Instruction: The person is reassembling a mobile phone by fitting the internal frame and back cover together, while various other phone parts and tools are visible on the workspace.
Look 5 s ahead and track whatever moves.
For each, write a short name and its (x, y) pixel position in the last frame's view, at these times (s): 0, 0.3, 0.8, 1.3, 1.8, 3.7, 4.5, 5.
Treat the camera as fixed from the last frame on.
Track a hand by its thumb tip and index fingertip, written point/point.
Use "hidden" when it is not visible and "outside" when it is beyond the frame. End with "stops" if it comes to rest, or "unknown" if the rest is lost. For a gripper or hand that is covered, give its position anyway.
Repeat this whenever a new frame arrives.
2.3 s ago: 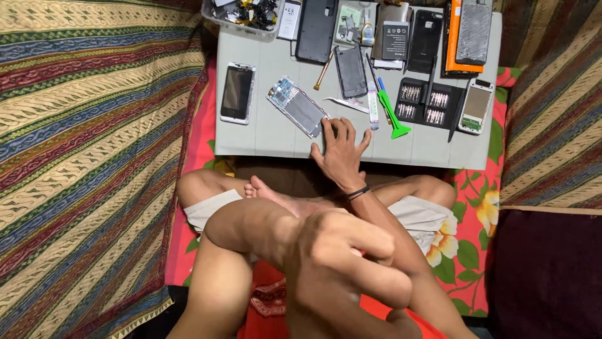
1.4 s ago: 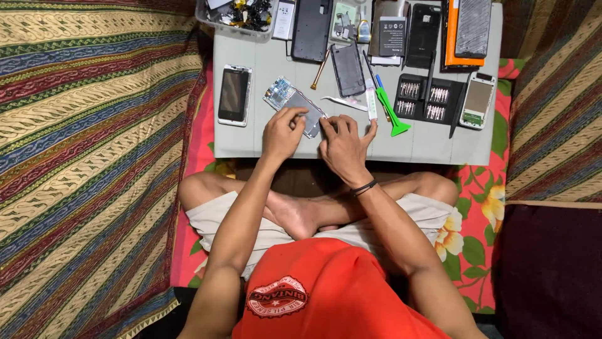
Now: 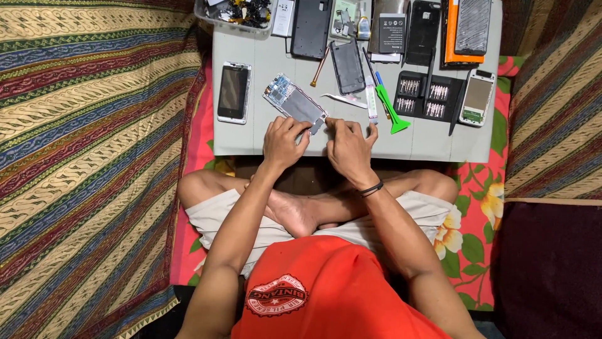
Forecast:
left hand: (308, 131)/(310, 127) (308, 132)/(310, 126) (308, 132)/(310, 127) (308, 132)/(310, 127) (300, 115)/(302, 107) (274, 113)/(275, 110) stops
right hand: (336, 141)/(331, 125) (340, 139)/(333, 126) (336, 134)/(333, 119) (329, 135)/(323, 120) (329, 134)/(322, 120) (322, 135)/(323, 117) stops

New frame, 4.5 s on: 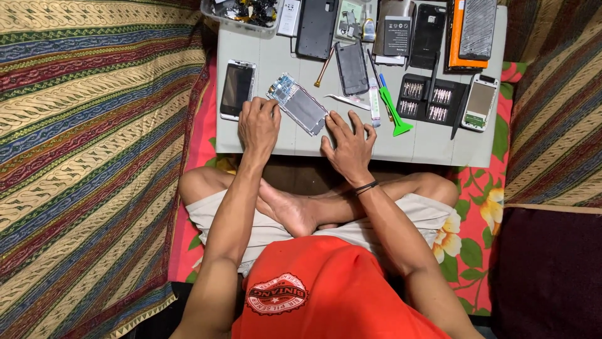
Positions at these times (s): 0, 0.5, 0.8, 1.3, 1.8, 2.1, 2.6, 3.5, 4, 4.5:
opened phone frame with blue circuit board: (298, 104) (298, 105) (299, 105) (299, 105) (297, 104) (298, 102) (297, 105) (301, 121) stops
left hand: (276, 108)/(276, 105) (277, 108)/(277, 104) (277, 109)/(277, 104) (280, 115)/(278, 105) (287, 122)/(282, 107) (286, 122)/(283, 108) (290, 124)/(278, 101) (287, 117)/(286, 104) (287, 114)/(286, 110) (292, 114)/(288, 111)
right hand: (323, 135)/(326, 118) (323, 135)/(326, 118) (323, 135)/(326, 118) (323, 135)/(326, 118) (322, 135)/(325, 117) (324, 134)/(327, 114) (308, 133)/(326, 103) (305, 159)/(312, 134) (325, 128)/(322, 121) (304, 120)/(300, 109)

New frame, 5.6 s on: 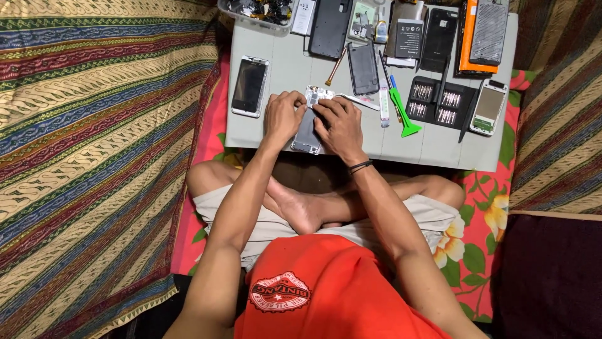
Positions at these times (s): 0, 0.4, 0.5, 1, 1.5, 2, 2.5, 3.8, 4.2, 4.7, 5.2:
left hand: (303, 109)/(303, 104) (299, 100)/(299, 96) (302, 103)/(300, 98) (302, 102)/(302, 100) (296, 109)/(296, 101) (294, 125)/(295, 107) (293, 137)/(295, 114) (298, 117)/(298, 116) stops
right hand: (315, 117)/(313, 107) (315, 117)/(312, 107) (315, 117)/(313, 107) (315, 117)/(314, 107) (315, 116)/(313, 107) (315, 117)/(313, 107) (315, 116)/(313, 106) (315, 117)/(313, 107) (315, 114)/(313, 105) (307, 102)/(304, 97) (306, 100)/(309, 98)

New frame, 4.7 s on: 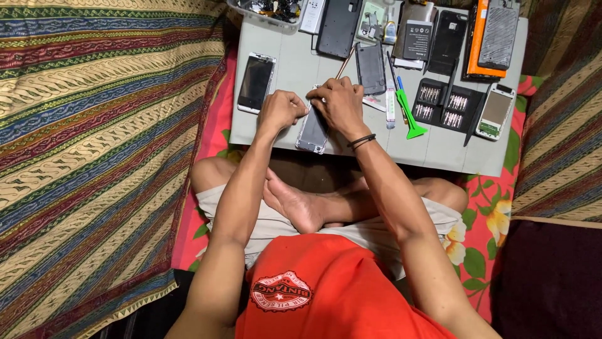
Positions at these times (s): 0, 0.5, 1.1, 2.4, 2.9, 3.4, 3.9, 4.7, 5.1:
right hand: (313, 102)/(310, 96) (312, 99)/(315, 98) (313, 100)/(315, 100) stops

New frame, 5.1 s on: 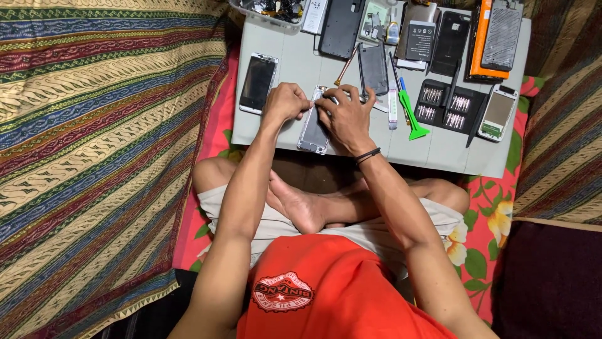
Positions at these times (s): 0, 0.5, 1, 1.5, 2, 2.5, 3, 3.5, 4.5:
right hand: (320, 105)/(319, 104) (319, 103)/(319, 102) (320, 97)/(319, 95) (328, 105)/(326, 93) (324, 114)/(327, 105) (324, 114)/(326, 105) (325, 114)/(327, 105) (325, 113)/(327, 104) (331, 124)/(337, 120)

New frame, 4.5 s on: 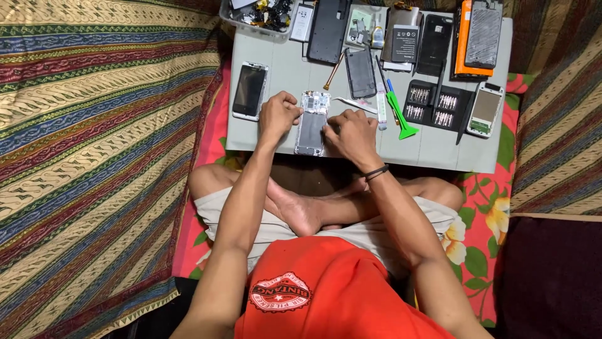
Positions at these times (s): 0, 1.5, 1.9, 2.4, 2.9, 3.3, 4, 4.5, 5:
opened phone frame with blue circuit board: (312, 123) (308, 114) stops
right hand: (324, 128)/(330, 124) (334, 116)/(322, 112) (331, 117)/(322, 110) (323, 137)/(327, 108) (319, 144)/(325, 110) (320, 143)/(325, 111) (318, 143)/(318, 140) (320, 143)/(318, 137) (317, 144)/(317, 127)

